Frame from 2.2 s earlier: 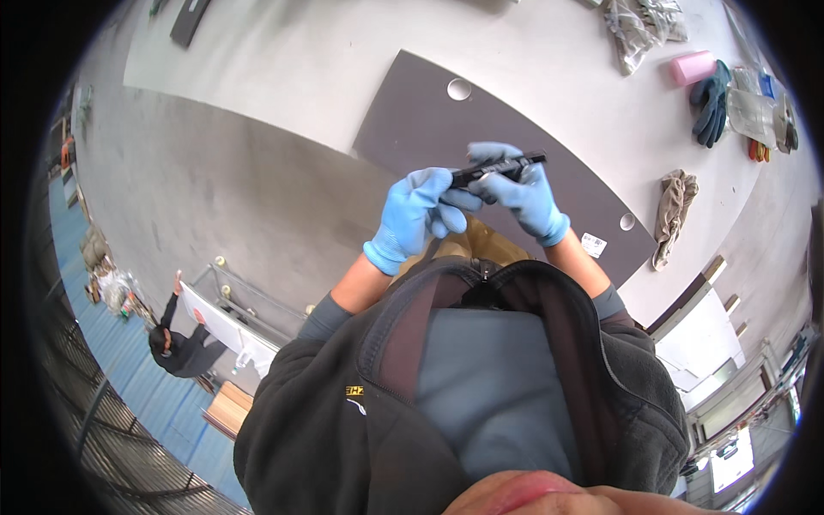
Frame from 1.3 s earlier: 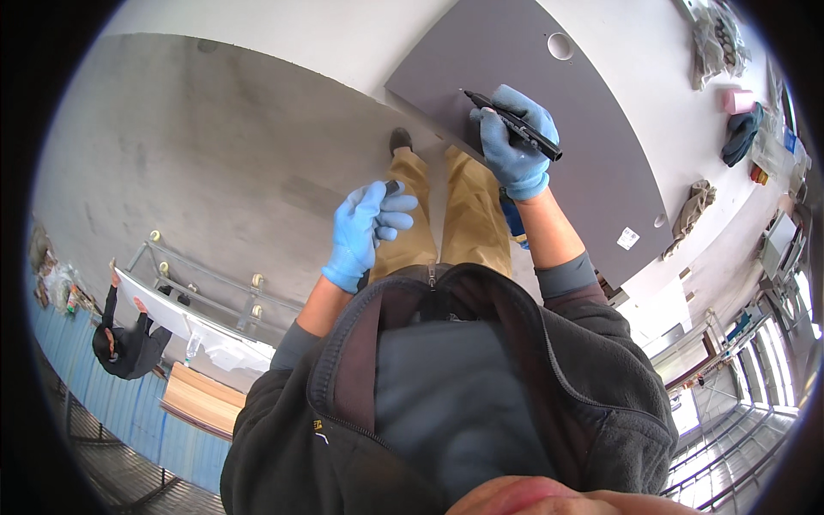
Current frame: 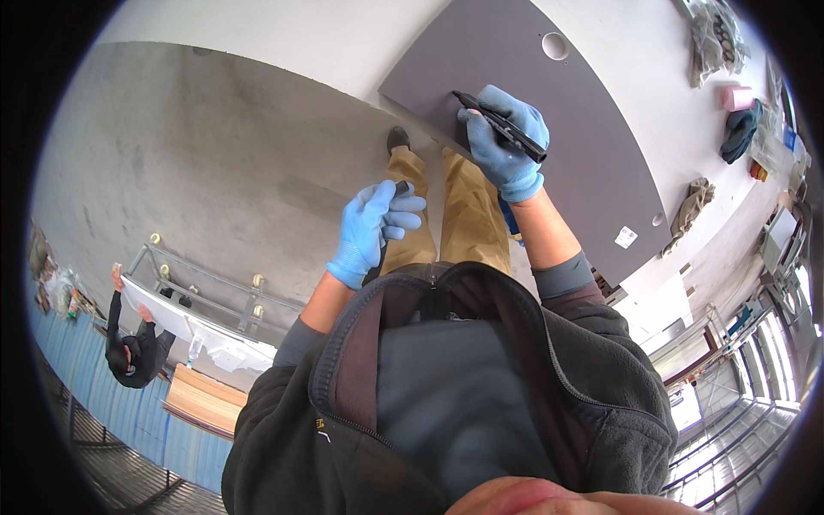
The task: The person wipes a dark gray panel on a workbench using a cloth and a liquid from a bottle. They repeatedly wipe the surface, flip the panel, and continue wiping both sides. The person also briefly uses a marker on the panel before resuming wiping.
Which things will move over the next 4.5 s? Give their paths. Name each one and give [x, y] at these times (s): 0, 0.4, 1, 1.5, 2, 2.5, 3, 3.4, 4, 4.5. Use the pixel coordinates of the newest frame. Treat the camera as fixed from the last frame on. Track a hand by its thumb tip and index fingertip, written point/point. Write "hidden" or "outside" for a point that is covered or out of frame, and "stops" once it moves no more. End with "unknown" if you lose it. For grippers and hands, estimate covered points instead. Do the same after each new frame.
black marker: [501, 125] [508, 127] [612, 234] [710, 231] [763, 214] [755, 189] [764, 97] hidden hidden hidden
black marker cap: [402, 188] [403, 188] [452, 160] hidden hidden hidden hidden hidden hidden hidden
left hand: [387, 179]/[407, 189] [388, 178]/[408, 188] [429, 145]/[466, 159] [564, 177]/[550, 172] [648, 153]/[642, 135] [656, 150]/[647, 132] [549, 105]/[530, 65] outside unknown
right hand: [470, 112]/[479, 104] [472, 114]/[484, 107] [516, 170]/[513, 137] [586, 166]/[567, 157] [651, 135]/[641, 145] [655, 126]/[650, 143] [720, 55]/[722, 72] outside outside outside

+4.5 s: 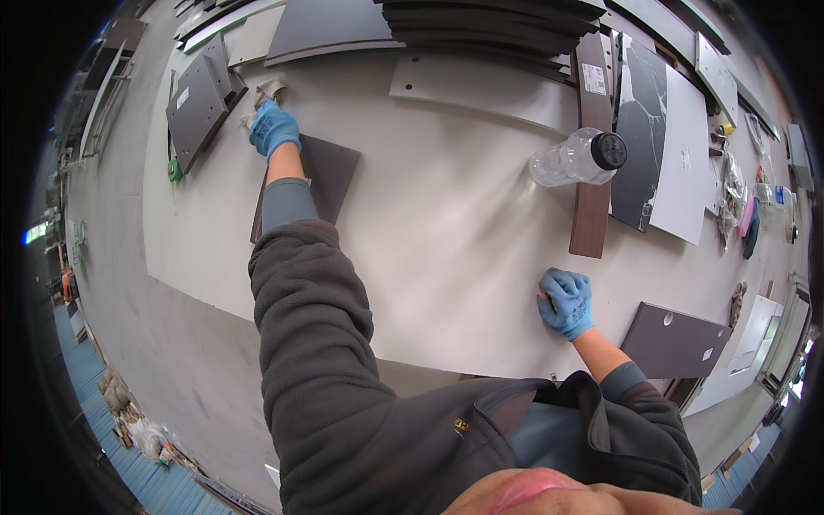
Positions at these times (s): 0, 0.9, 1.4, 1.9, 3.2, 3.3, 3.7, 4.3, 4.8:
small beige cloth: [265, 98] [531, 341] [667, 387] [674, 394] [652, 353] [662, 351] [651, 351] [625, 350] [619, 349]
left hand: [280, 109]/[266, 108] [509, 350]/[535, 295] [650, 390]/[655, 371] [667, 392]/[670, 370] [602, 359]/[599, 366] stops
right hand: [545, 295]/[547, 289] [586, 334]/[603, 305] [690, 370]/[670, 330] [677, 380]/[668, 373] [643, 360]/[645, 352] [651, 350]/[655, 344] [635, 351]/[638, 350] [613, 357]/[614, 354] [607, 354]/[609, 352]

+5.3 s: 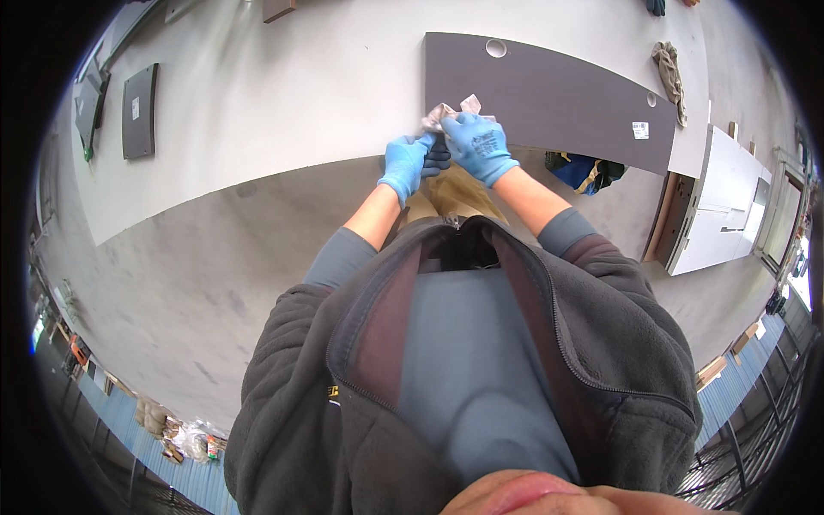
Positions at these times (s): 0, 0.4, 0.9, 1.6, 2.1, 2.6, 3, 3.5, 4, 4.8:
small beige cloth: [453, 115] [455, 54] [500, 98] [399, 106] [363, 68] [389, 46] [439, 124] [477, 138] [532, 113] [518, 109]
clear plastic bottle with black cap: outside outside outside outside outside [239, 56] [354, 164] [439, 178] [287, 92] [235, 61]
left hand: [431, 128]/[441, 145] [432, 131]/[441, 145] [429, 133]/[440, 146] [262, 6]/[205, 22] outside [312, 97]/[309, 47] [395, 164]/[382, 141] [433, 180]/[436, 146] [313, 111]/[301, 75] [255, 65]/[239, 46]
right hand: [452, 134]/[452, 128] [454, 66]/[453, 58] [496, 116]/[492, 108] [405, 86]/[394, 92] [378, 49]/[361, 49] [392, 33]/[390, 32] [444, 116]/[436, 108] [492, 120]/[478, 117] [529, 121]/[532, 123] [502, 118]/[500, 114]

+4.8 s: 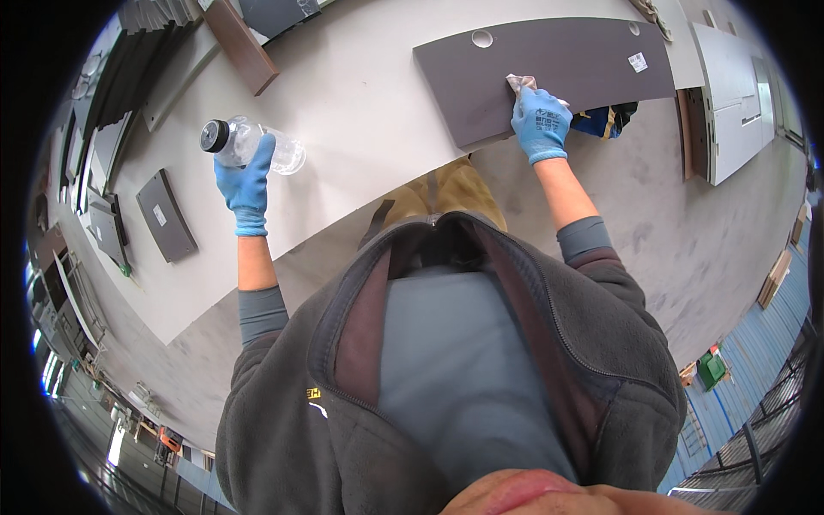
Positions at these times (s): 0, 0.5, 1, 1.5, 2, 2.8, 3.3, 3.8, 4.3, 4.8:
small beige cloth: [525, 88] [492, 101] [522, 88] [512, 89] [500, 113] [443, 180] [585, 119] [561, 107] [522, 119] [498, 119]
clear plastic bottle with black cap: [254, 145] [241, 142] [230, 135] [212, 121] [197, 106] [198, 106] [189, 96] [191, 89] stops
left hand: [267, 138]/[242, 127] [250, 133]/[225, 126] [237, 124]/[214, 122] [217, 109]/[199, 109] [205, 92]/[191, 96] [206, 92]/[189, 97] [195, 79]/[175, 90] [211, 120]/[186, 143] [416, 125]/[384, 125] [447, 137]/[431, 146]
right hand: [514, 101]/[511, 99] [495, 116]/[492, 112] [506, 105]/[502, 102] [507, 107]/[501, 101] [496, 128]/[493, 121] [454, 187]/[454, 189] [588, 117]/[583, 99] [545, 120]/[550, 124] [532, 128]/[533, 131] [505, 126]/[507, 128]

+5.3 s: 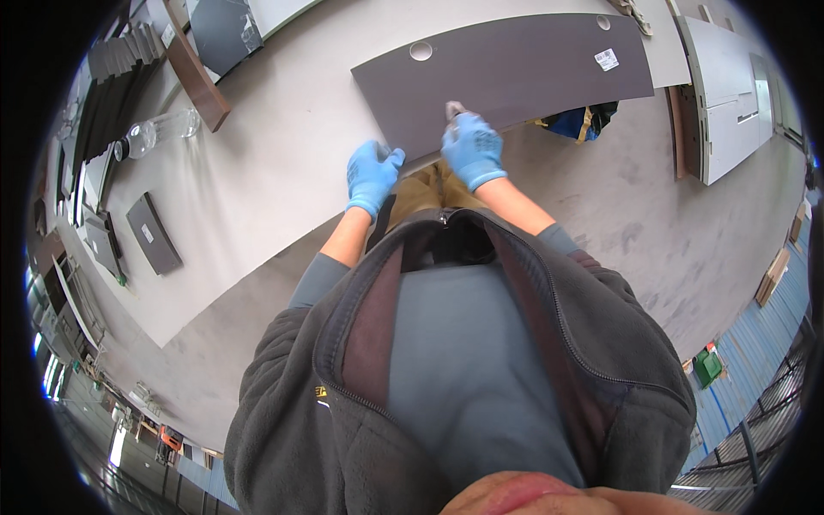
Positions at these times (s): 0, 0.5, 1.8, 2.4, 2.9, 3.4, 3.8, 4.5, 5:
small beige cloth: [456, 113] [472, 97] [559, 27] [588, 11] [540, 16] outside outside outside outside
left hand: [400, 153]/[384, 160] [398, 154]/[382, 161] [378, 170]/[365, 176] [381, 166]/[368, 174] [384, 164]/[369, 172] [385, 163]/[370, 171] [384, 165]/[370, 172] stops
right hand: [458, 122]/[462, 120] [473, 104]/[474, 104] [558, 34]/[552, 30] [569, 14]/[566, 13] [534, 21]/[529, 13] outside outside [574, 25]/[576, 26] [571, 25]/[572, 26]

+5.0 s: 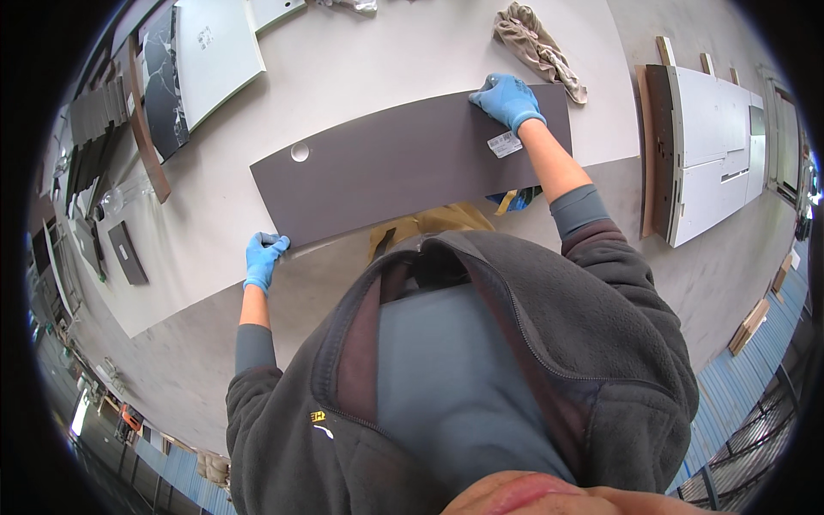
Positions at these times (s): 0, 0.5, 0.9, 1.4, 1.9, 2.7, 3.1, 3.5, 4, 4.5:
dark gray panel with two round holes: [412, 158] [412, 157] [411, 150] [407, 154] [410, 154] [407, 163] [395, 212] [374, 215] [461, 64] [492, 117]
left hand: [286, 238]/[277, 242] [285, 236]/[277, 240] [285, 235]/[275, 240] [283, 234]/[274, 239] [283, 235]/[275, 239] [297, 250]/[298, 253] [326, 264]/[340, 254] [293, 281]/[310, 270] [436, 156]/[427, 110] [238, 297]/[249, 296]
right hand: [476, 99]/[484, 97] [463, 91]/[472, 90] [513, 119]/[525, 102] [549, 93]/[563, 95] [546, 85]/[562, 87] [398, 139]/[407, 101] [401, 237]/[395, 190] [441, 222]/[413, 193] [551, 141]/[568, 119] [555, 180]/[564, 179]

